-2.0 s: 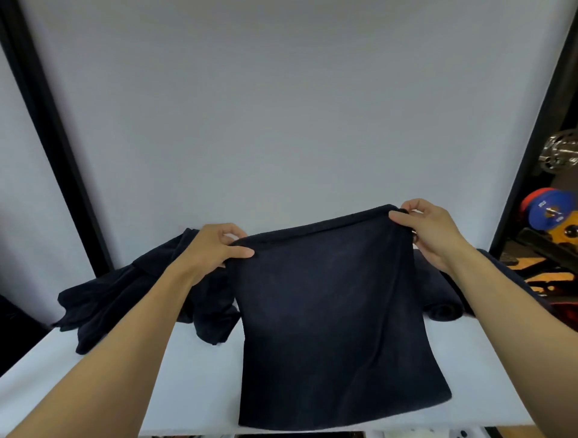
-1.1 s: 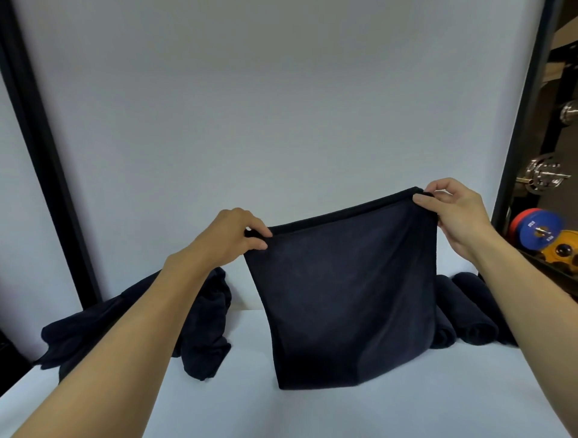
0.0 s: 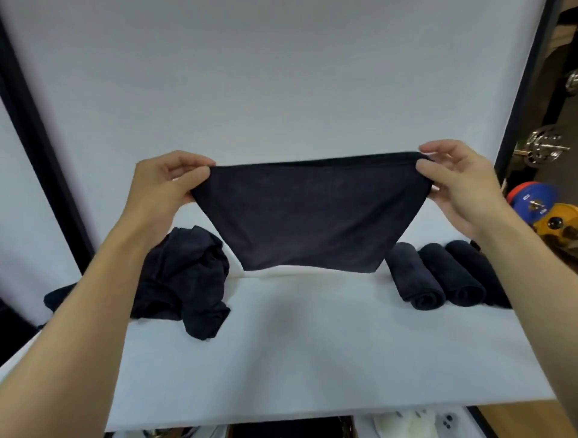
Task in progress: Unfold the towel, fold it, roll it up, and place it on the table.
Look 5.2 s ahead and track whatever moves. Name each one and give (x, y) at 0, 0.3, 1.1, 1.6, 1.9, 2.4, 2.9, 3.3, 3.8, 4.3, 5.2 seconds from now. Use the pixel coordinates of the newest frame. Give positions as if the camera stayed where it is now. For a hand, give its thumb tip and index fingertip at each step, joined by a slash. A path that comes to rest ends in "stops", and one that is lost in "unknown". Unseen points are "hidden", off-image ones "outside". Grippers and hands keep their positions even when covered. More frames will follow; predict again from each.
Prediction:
dark navy towel: (312, 212) (305, 341) (314, 285) (320, 302) (321, 351) (318, 420) (297, 377) (302, 348) (302, 323) (310, 302) (310, 265)
left hand: (207, 183)/(215, 177) (224, 314)/(236, 314) (294, 298)/(287, 282) (268, 314)/(273, 313) outside/(319, 398) (279, 379)/(296, 369) (274, 361)/(285, 365) (277, 384)/(286, 365) (274, 336)/(284, 342) (285, 335)/(284, 340) (294, 312)/(290, 303)
right hand: (415, 174)/(422, 160) (396, 304)/(392, 293) (324, 293)/(325, 285) (364, 315)/(365, 304) (361, 364)/(363, 347) (343, 414)/(333, 387) (344, 374)/(335, 370) (340, 381)/(338, 374) (333, 356)/(334, 346) (325, 354)/(321, 336) (316, 304)/(315, 302)

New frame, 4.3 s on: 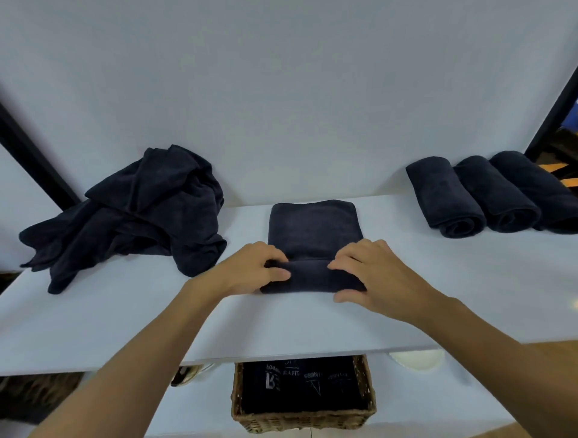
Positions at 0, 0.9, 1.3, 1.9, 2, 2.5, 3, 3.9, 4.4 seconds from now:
dark navy towel: (312, 251) (312, 229) (309, 222) (299, 209) (306, 204) (352, 201) (409, 200) (406, 196) (406, 196)
dark navy towel with white logo: (167, 203) (167, 203) (167, 203) (167, 203) (167, 203) (167, 203) (167, 203) (160, 197) (171, 172)
left hand: (288, 270)/(287, 274) (299, 244)/(293, 233) (297, 222)/(293, 223) (290, 194)/(277, 193) (295, 194)/(279, 200) (374, 201)/(348, 205) (430, 205)/(404, 209) (172, 236)/(167, 242) (103, 8)/(113, 22)
right hand: (335, 290)/(330, 270) (324, 234)/(323, 232) (319, 224)/(318, 216) (309, 212)/(308, 197) (308, 204)/(309, 195) (365, 195)/(373, 208) (408, 184)/(407, 195) (183, 240)/(188, 237) (134, 40)/(131, 40)

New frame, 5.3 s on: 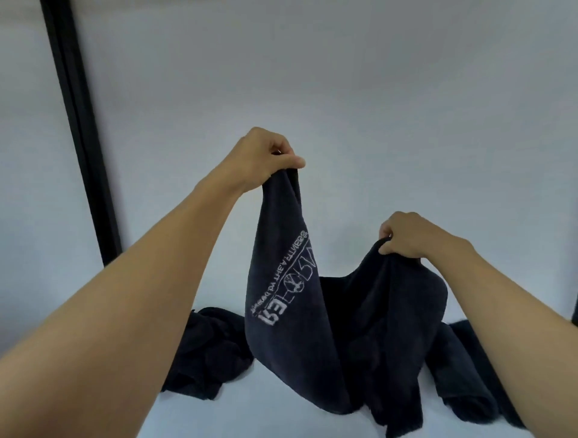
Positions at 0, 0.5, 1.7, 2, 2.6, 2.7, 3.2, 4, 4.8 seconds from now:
dark navy towel with white logo: (339, 325) (341, 313) (362, 299) (357, 194) (338, 176) (320, 233) outside (323, 436) (332, 279)
left hand: (309, 164)/(298, 170) (340, 194)/(328, 190) (284, 231)/(276, 228) (265, 86)/(265, 75) outside (122, 2)/outside (239, 399)/(235, 409) (274, 346)/(270, 344) (241, 226)/(235, 216)
right hand: (382, 253)/(380, 249) (320, 206)/(315, 206) (431, 192)/(424, 194) (456, 43)/(450, 51) outside outside (420, 426)/outside (386, 364)/(397, 362) (447, 218)/(442, 215)

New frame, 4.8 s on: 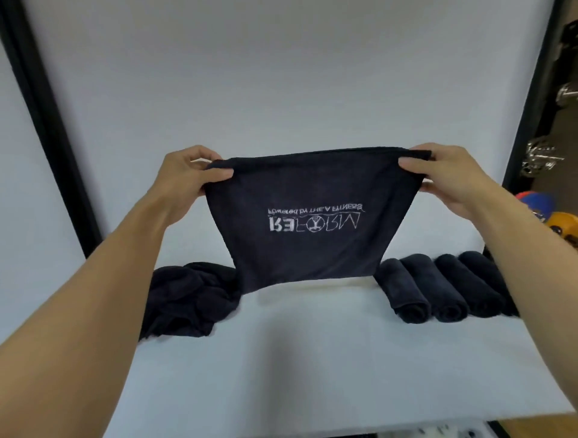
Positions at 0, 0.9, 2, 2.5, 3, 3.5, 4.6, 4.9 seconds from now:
dark navy towel with white logo: (312, 217) (308, 243) (302, 341) (317, 343) (321, 366) (317, 368) (316, 356) (314, 346)
left hand: (230, 173)/(224, 164) (201, 200)/(208, 189) (291, 317)/(283, 301) (261, 333)/(272, 331) outside/(313, 431) (301, 416)/(297, 411) (297, 409)/(291, 397) (285, 365)/(289, 364)
right hand: (402, 160)/(398, 158) (412, 194)/(412, 182) (322, 306)/(322, 297) (354, 322)/(359, 312) (369, 379)/(375, 358) (366, 427)/(353, 402) (352, 385)/(339, 378) (344, 351)/(337, 354)

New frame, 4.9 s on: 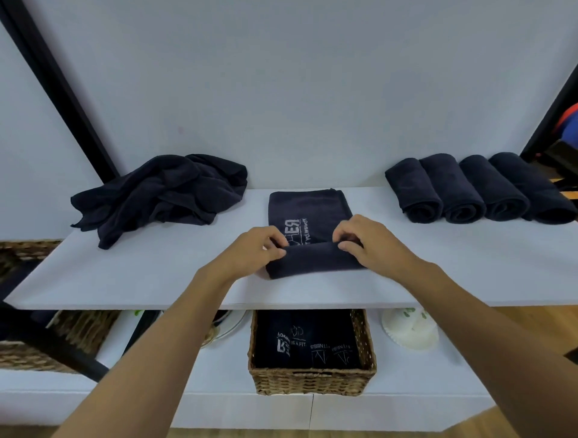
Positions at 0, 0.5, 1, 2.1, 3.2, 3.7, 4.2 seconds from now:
dark navy towel with white logo: (312, 235) (322, 212) (316, 185) (308, 160) (350, 160) (375, 176) (351, 123)
dark navy towel with white logo: (201, 187) (201, 187) (201, 187) (201, 187) (201, 187) (201, 187) (188, 189)
left hand: (281, 250)/(286, 249) (294, 253)/(291, 239) (296, 232)/(290, 223) (304, 196)/(299, 193) (361, 189)/(340, 181) (382, 196)/(382, 195) (212, 161)/(218, 170)
right hand: (341, 241)/(334, 243) (332, 237)/(331, 237) (322, 218)/(322, 221) (309, 196)/(307, 193) (355, 181)/(364, 188) (388, 180)/(388, 178) (232, 160)/(227, 157)

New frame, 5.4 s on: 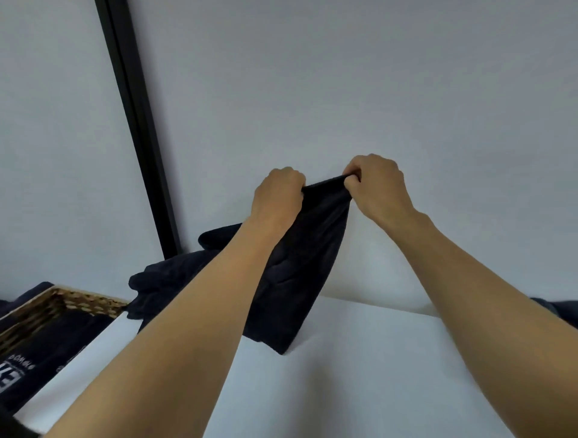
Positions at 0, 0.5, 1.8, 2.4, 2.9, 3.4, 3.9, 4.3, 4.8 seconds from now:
dark navy towel with white logo: (294, 257) (364, 200) (409, 276) (414, 154) outside outside outside outside (383, 419)
left hand: (293, 188)/(296, 192) (316, 83)/(337, 82) (501, 120)/(466, 133) outside unknown
right hand: (358, 177)/(345, 178) (527, 91)/(501, 80) (514, 101)/(485, 95) outside unknown

